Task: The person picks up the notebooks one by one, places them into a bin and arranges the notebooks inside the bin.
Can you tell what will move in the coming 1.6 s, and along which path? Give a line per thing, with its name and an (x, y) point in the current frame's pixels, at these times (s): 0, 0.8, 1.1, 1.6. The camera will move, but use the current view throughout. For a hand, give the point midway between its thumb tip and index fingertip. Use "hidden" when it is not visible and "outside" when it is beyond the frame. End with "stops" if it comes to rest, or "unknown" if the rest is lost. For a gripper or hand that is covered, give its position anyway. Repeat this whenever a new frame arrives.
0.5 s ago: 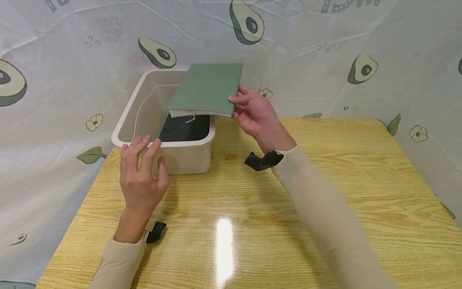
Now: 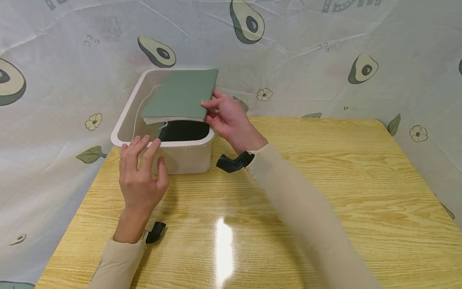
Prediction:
green notebook: (180, 96) (181, 97) (183, 103) (185, 117)

